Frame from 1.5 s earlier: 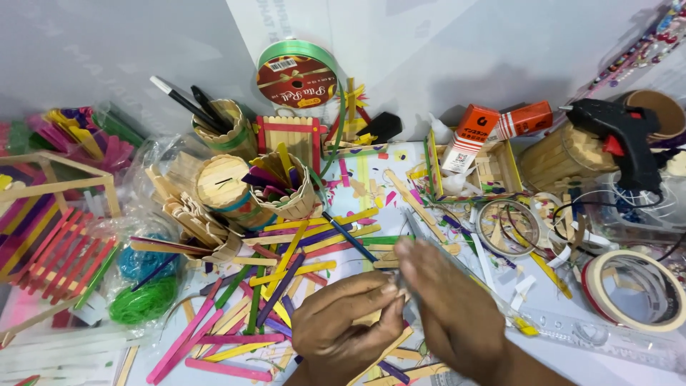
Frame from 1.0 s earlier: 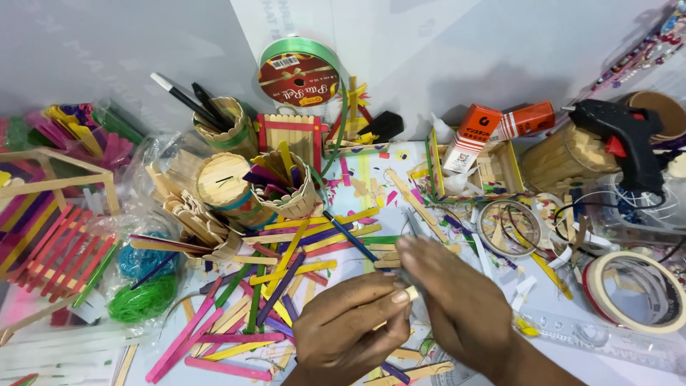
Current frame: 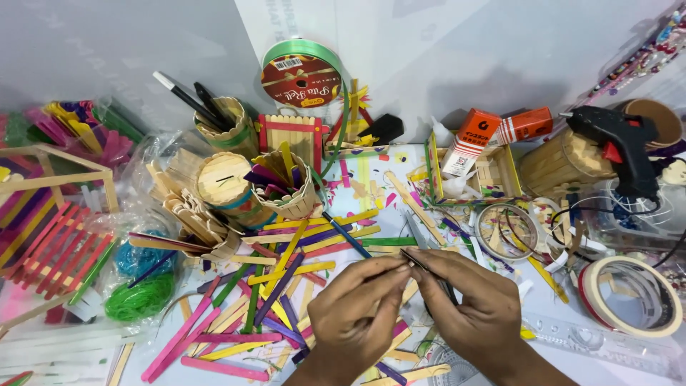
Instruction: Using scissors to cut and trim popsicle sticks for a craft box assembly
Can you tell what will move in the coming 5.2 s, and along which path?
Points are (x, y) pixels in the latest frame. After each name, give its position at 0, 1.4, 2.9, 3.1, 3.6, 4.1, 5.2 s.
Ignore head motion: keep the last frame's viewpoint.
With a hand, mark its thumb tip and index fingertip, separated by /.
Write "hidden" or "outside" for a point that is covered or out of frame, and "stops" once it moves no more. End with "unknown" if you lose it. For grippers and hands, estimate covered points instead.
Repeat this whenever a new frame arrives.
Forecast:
small wooden popsicle stick piece: (408, 266) (395, 271) (398, 267) (395, 264) (395, 274) stops
dark gray sandpaper block: (427, 269) (403, 264) (423, 266) (420, 272) (418, 274) (415, 272) (429, 257)
left hand: (403, 282)/(404, 266) (399, 277)/(386, 291) (396, 268)/(398, 255) (393, 267)/(395, 250) (396, 274)/(395, 261) (398, 274)/(393, 262) (397, 275)/(396, 257)
right hand: (417, 271)/(414, 255) (407, 277)/(397, 257) (419, 268)/(422, 280) (414, 276)/(414, 287) (405, 275)/(426, 303) (403, 272)/(419, 301) (429, 238)/(437, 272)

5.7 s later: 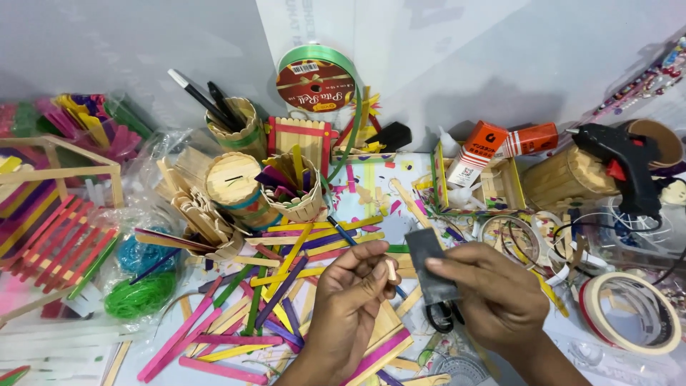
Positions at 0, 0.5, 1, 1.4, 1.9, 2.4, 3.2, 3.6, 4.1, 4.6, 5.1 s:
small wooden popsicle stick piece: (390, 270) (390, 270) (385, 266) hidden hidden hidden hidden hidden (369, 265) (374, 265) hidden
dark gray sandpaper block: (431, 266) (417, 267) (394, 276) (390, 274) (388, 276) (385, 272) (396, 272) (395, 276) (388, 290) (405, 282) (405, 276)
left hand: (386, 268)/(387, 246) (385, 267)/(388, 244) (384, 269)/(384, 245) (386, 276)/(384, 252) (385, 273)/(383, 254) (386, 277)/(374, 253) (384, 273)/(374, 257) (379, 269)/(369, 255) (367, 263)/(356, 251) (376, 268)/(363, 250) (380, 271)/(366, 262)
right hand: (459, 271)/(436, 262) (420, 279)/(429, 230) (410, 294)/(396, 275) (416, 293)/(393, 273) (418, 296)/(392, 276) (412, 295)/(389, 274) (410, 291)/(390, 269) (407, 297)/(389, 275) (407, 314)/(383, 288) (410, 294)/(390, 275) (408, 289)/(387, 267)

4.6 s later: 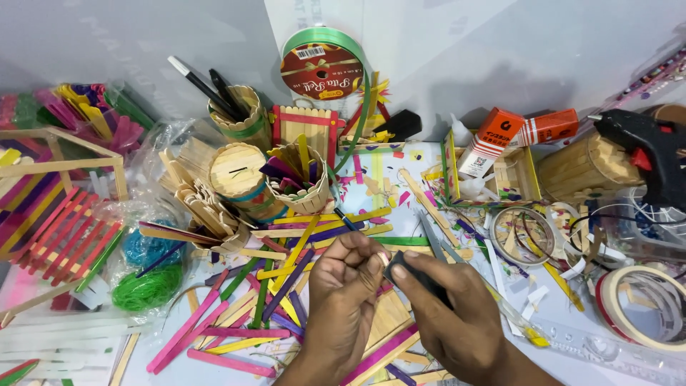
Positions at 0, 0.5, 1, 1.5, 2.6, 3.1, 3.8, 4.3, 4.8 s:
left hand: (384, 262)/(371, 244) (388, 266)/(375, 256) (387, 264)/(373, 257) (386, 267)/(372, 258) (388, 265)/(370, 259) (391, 267)/(369, 264) (377, 262)/(353, 258) (377, 260)/(351, 260) (389, 265)/(362, 260)

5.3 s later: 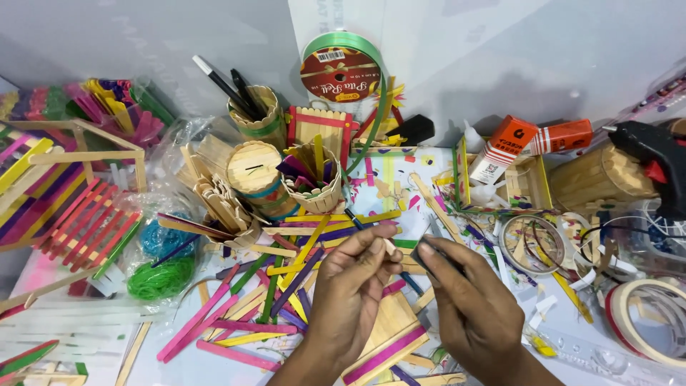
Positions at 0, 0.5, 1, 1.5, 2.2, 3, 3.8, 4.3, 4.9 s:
small wooden popsicle stick piece: (389, 248) (405, 258) (403, 265) (400, 268) (396, 267) (395, 272) (388, 261) (416, 284) (425, 272)
dark gray sandpaper block: (439, 255) (438, 265) (438, 275) (434, 274) (428, 278) (429, 279) (454, 280) (441, 266) (457, 259)
left hand: (382, 245)/(395, 228) (404, 260)/(408, 245) (403, 266)/(403, 256) (403, 269)/(399, 261) (398, 269)/(395, 259) (404, 273)/(397, 266) (389, 263)/(386, 256) (417, 281)/(412, 280) (416, 269)/(418, 265)
right hand: (434, 272)/(425, 250) (440, 277)/(418, 252) (445, 290)/(418, 266) (440, 286)/(413, 262) (426, 292)/(408, 267) (422, 291)/(409, 264) (449, 293)/(436, 270) (441, 280)/(421, 252) (444, 282)/(429, 259)

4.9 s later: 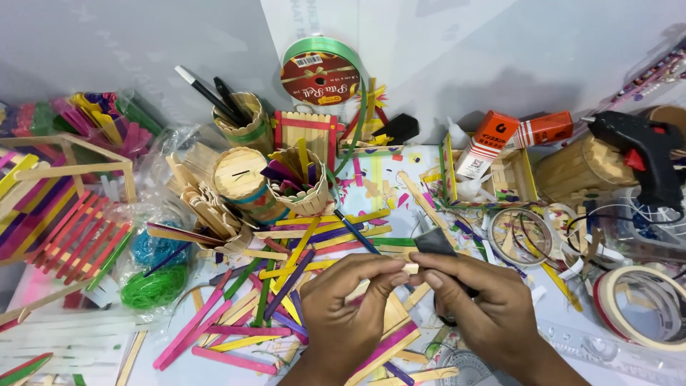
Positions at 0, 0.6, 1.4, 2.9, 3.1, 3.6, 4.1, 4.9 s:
small wooden popsicle stick piece: (411, 269) (417, 274) (421, 274) (436, 266) (425, 277) (420, 274) (376, 253) (383, 244)
dark gray sandpaper block: (442, 255) (453, 259) (447, 258) (434, 253) (432, 257) (445, 260) (411, 259) (409, 270)
clear utility knife with yellow end: (487, 301) (487, 301) (487, 301) (487, 301) (487, 301) (487, 301) (487, 301) (488, 284)
left hand: (401, 267)/(401, 262) (410, 273)/(406, 270) (417, 278)/(412, 269) (424, 298)/(417, 287) (417, 289)/(410, 275) (419, 280)/(408, 275) (374, 254)/(379, 248) (380, 252)/(384, 237)
right hand: (430, 278)/(415, 256) (428, 284)/(426, 270) (430, 279)/(421, 272) (448, 273)/(432, 274) (436, 282)/(425, 275) (430, 284)/(427, 277) (399, 296)/(383, 269) (479, 290)/(490, 266)

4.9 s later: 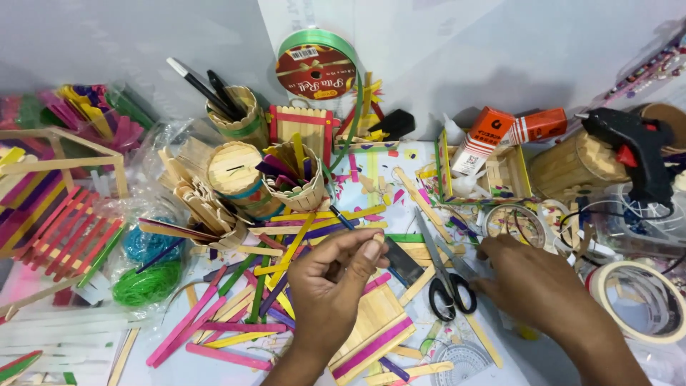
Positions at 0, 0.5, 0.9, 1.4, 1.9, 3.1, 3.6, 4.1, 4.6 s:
small wooden popsicle stick piece: (378, 238) (379, 238) (381, 240) (390, 257) hidden (387, 246) (402, 258) (409, 263) hidden
dark gray sandpaper block: (403, 263) (403, 263) (403, 263) (403, 263) (403, 263) (406, 261) (413, 260) (425, 258) (407, 277)
clear utility knife with yellow end: (482, 279) (479, 274) (481, 264) (451, 262) (441, 267) hidden (535, 314) stops
left hand: (376, 246)/(379, 232) (377, 246)/(380, 232) (378, 248)/(383, 235) (386, 261)/(399, 252) (395, 271)/(408, 260) (384, 253)/(389, 242) (399, 261)/(404, 250) (408, 269)/(403, 255) (409, 273)/(404, 264)
right hand: (474, 285)/(484, 261) (478, 281)/(490, 280) (486, 278)/(492, 269) (447, 274)/(429, 248) (440, 281)/(429, 254) (411, 276)/(422, 260) (399, 270)/(410, 267) (421, 276)/(417, 254) (432, 288)/(404, 270)

